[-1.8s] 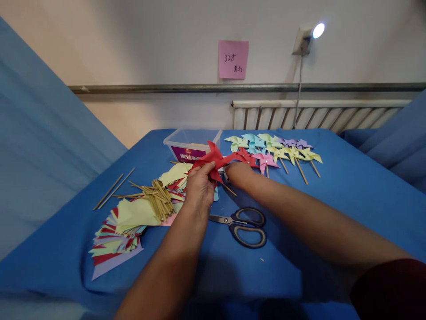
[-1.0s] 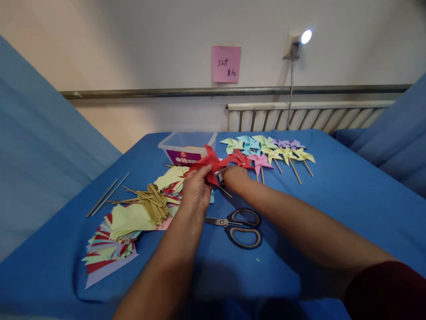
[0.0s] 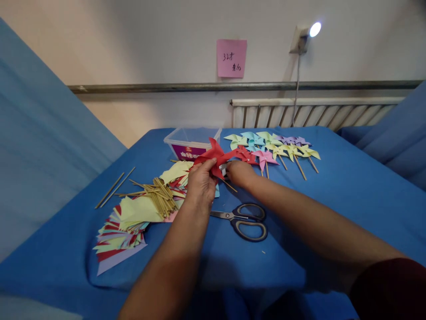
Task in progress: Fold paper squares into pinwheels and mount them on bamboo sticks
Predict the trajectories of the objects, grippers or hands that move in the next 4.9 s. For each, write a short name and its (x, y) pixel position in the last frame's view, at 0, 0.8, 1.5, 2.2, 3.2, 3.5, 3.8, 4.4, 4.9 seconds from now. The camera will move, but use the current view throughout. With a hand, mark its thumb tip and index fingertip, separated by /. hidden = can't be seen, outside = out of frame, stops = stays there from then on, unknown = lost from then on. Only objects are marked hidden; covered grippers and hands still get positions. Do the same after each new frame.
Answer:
red paper pinwheel: (215, 157) (224, 159) (227, 161) (234, 160) (235, 164) (235, 164) (243, 168) (247, 171) (248, 171)
left hand: (219, 160)/(214, 160) (228, 162)/(222, 161) (231, 164)/(226, 162) (236, 165)/(232, 163) (237, 166)/(233, 166) (238, 167)/(233, 167) (247, 171)/(241, 171) (254, 176)/(246, 177) (254, 177)/(249, 175)
right hand: (228, 172)/(226, 172) (247, 189)/(247, 192) (247, 193)/(244, 194) (251, 191)/(248, 192) (250, 188)/(250, 191) (249, 187)/(248, 189) (253, 177)/(251, 179) (256, 175)/(255, 178) (256, 176)/(255, 178)

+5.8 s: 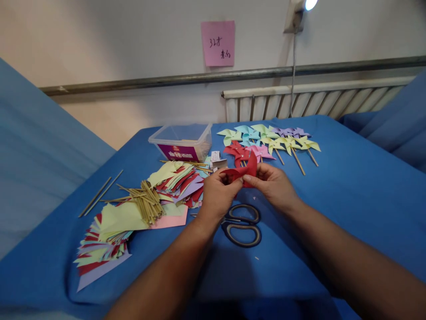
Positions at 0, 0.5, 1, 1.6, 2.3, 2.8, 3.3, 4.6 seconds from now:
red paper pinwheel: (243, 173) (244, 173) (242, 174) (240, 173) (245, 166) (232, 162) (193, 155) (201, 156)
left hand: (246, 179)/(243, 174) (245, 179)/(236, 183) (244, 179)/(239, 178) (244, 176)/(238, 175) (246, 177)/(243, 171) (236, 172)/(235, 171) (196, 156)/(194, 160) (203, 156)/(198, 162)
right hand: (242, 177)/(245, 174) (244, 177)/(246, 176) (243, 177)/(244, 175) (246, 172)/(246, 177) (252, 170)/(249, 169) (240, 184)/(231, 174) (242, 185)/(234, 177) (230, 200)/(224, 192)

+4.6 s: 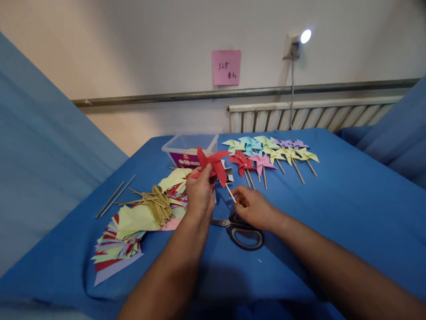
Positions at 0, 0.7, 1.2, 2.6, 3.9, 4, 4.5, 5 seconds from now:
red paper pinwheel: (212, 164) (229, 174) (236, 175) (238, 175) (240, 176) (241, 176) (246, 173) (245, 177)
bamboo stick: (231, 194) (250, 181) (249, 198) (244, 199) (245, 199) (245, 199) (248, 195) (247, 202)
left hand: (214, 163)/(209, 168) (231, 172)/(224, 174) (242, 179)/(234, 177) (242, 179)/(235, 178) (243, 182)/(237, 180) (244, 182)/(237, 180) (246, 181)/(242, 176) (230, 169)/(229, 165)
right hand: (236, 204)/(230, 197) (248, 182)/(247, 185) (243, 183)/(244, 186) (240, 186)/(245, 188) (240, 189)/(247, 192) (240, 189)/(248, 192) (243, 183)/(250, 188) (246, 185)/(246, 187)

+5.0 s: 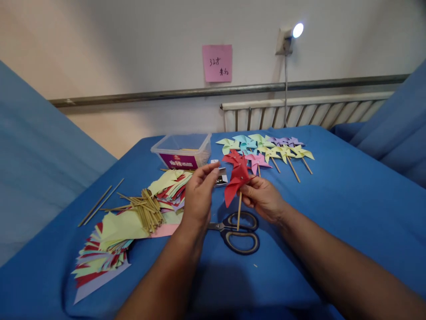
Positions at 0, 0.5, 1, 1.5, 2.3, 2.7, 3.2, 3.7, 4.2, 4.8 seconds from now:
red paper pinwheel: (238, 179) (238, 185) (237, 181) (236, 181) (241, 186) (241, 187) (234, 183) (232, 183) (235, 181) (239, 178)
bamboo stick: (240, 206) (242, 213) (238, 204) (238, 202) (235, 208) (234, 211) (230, 204) (228, 207) (228, 202) (233, 205)
left hand: (221, 171)/(221, 166) (236, 181)/(233, 170) (239, 181)/(236, 182) (239, 181)/(232, 186) (243, 186)/(239, 184) (242, 187)/(241, 182) (233, 182)/(228, 179) (233, 183)/(230, 180) (237, 185)/(230, 185) (237, 180)/(237, 181)
right hand: (239, 187)/(239, 188) (238, 194)/(234, 196) (235, 190)/(231, 187) (235, 188)/(235, 191) (244, 180)/(246, 182) (249, 173)/(246, 179) (232, 193)/(237, 185) (234, 191)/(237, 186) (239, 183)/(241, 184) (242, 179)/(242, 175)

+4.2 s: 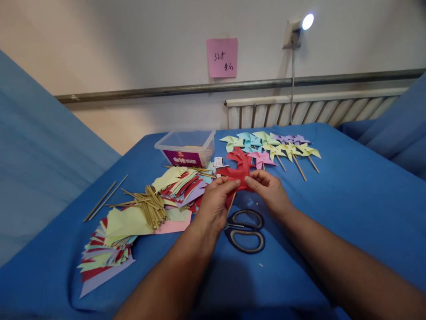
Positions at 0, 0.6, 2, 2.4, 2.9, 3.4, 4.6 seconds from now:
red paper pinwheel: (240, 179) (244, 176) (228, 171) (228, 171) (226, 171) (279, 155) (285, 161)
bamboo stick: (232, 200) (238, 203) (227, 195) (232, 196) (232, 194) (283, 172) hidden
left hand: (242, 182)/(234, 182) (242, 177)/(242, 178) (231, 173)/(225, 173) (231, 173)/(224, 175) (228, 170)/(221, 171) (230, 170)/(230, 168) (249, 187)/(246, 185)
right hand: (244, 180)/(246, 181) (248, 176)/(247, 172) (254, 169)/(250, 178) (227, 199)/(234, 200) (228, 197)/(233, 198) (282, 173)/(283, 177) (265, 167)/(270, 176)

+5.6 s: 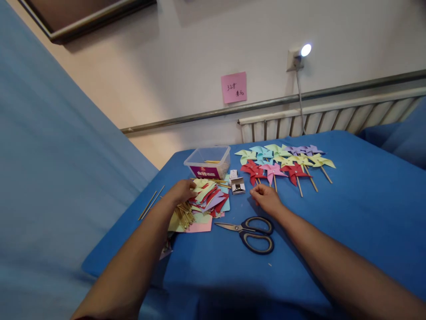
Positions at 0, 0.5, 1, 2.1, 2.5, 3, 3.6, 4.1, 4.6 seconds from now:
yellow paper square: (199, 185) (199, 185) (227, 172) (247, 182) (243, 180) (243, 182) (247, 184) stops
left hand: (198, 197)/(197, 189) (194, 190)/(192, 193) (221, 172)/(218, 175) (244, 182)/(243, 180) (244, 182)/(241, 176) (245, 184)/(243, 177) (252, 187)/(250, 180) stops
right hand: (250, 191)/(253, 196) (249, 195)/(251, 199) (260, 178)/(250, 186) (251, 187)/(254, 196) (254, 186)/(254, 194) (249, 194)/(248, 192) (256, 187)/(257, 190) stops

